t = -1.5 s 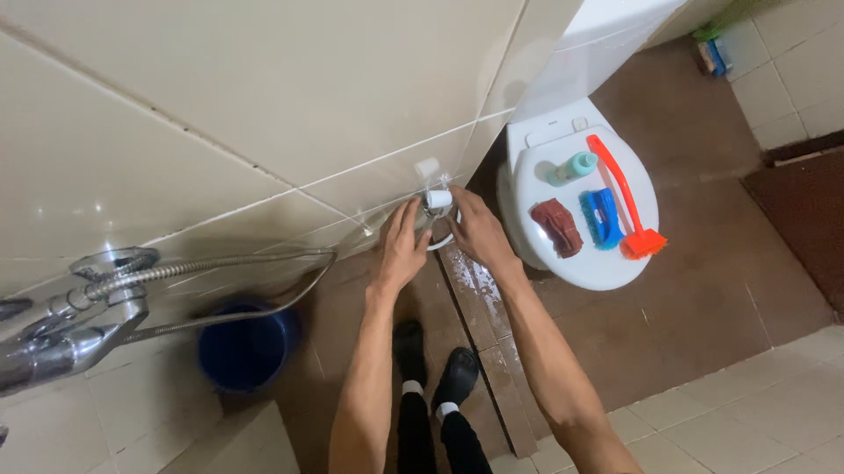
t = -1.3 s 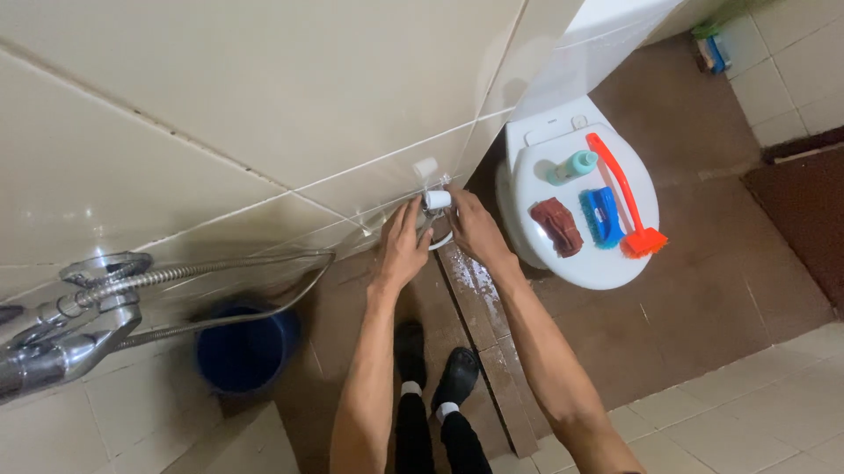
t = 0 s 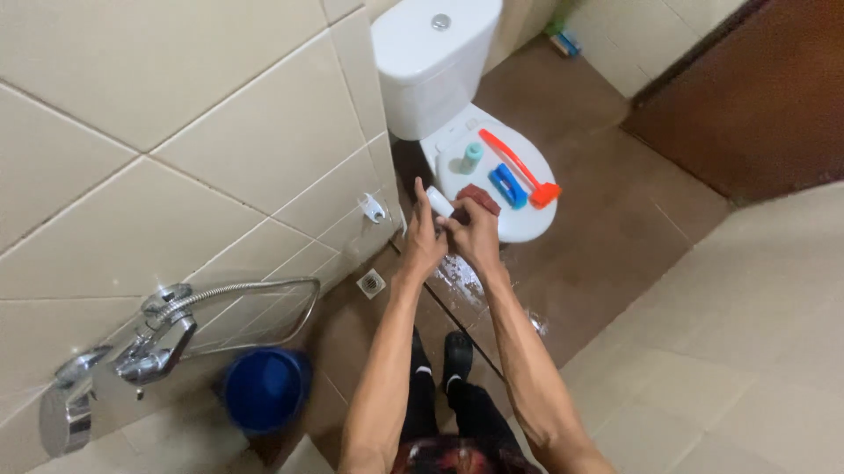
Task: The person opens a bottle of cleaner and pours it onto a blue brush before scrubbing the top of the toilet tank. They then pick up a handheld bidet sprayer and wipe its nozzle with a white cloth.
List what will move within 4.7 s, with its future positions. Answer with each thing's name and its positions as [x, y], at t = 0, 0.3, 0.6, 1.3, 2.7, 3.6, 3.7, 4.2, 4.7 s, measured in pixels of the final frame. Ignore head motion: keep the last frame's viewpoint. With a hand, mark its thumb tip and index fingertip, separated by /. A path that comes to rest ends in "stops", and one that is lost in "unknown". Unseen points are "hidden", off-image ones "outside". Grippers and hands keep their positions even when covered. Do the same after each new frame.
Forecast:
white handheld bidet sprayer: [440, 205] [461, 221] [470, 215] [498, 139] [483, 104] [509, 96] [513, 95] [528, 107] [523, 122]
left hand: [442, 229]/[417, 180] [457, 244]/[444, 188] [478, 232]/[454, 176] [514, 154]/[479, 103] [492, 107]/[491, 105] [517, 100]/[519, 101] [522, 100]/[523, 100] [539, 112]/[538, 118] [533, 127]/[533, 124]
right hand: [440, 218]/[451, 208] [465, 234]/[468, 226] [479, 234]/[479, 219] [511, 171]/[501, 171] [488, 121]/[481, 128] [508, 122]/[501, 122] [512, 121]/[504, 121] [530, 128]/[521, 136] [530, 141]/[519, 150]

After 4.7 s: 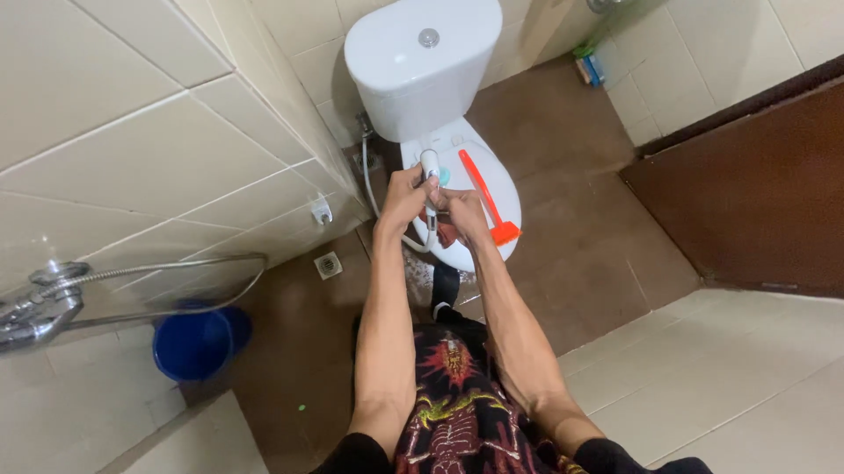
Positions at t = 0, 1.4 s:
white handheld bidet sprayer: [430, 171] [275, 232]
left hand: [436, 178]/[439, 174] [279, 239]/[265, 216]
right hand: [432, 190]/[427, 194] [280, 246]/[283, 227]

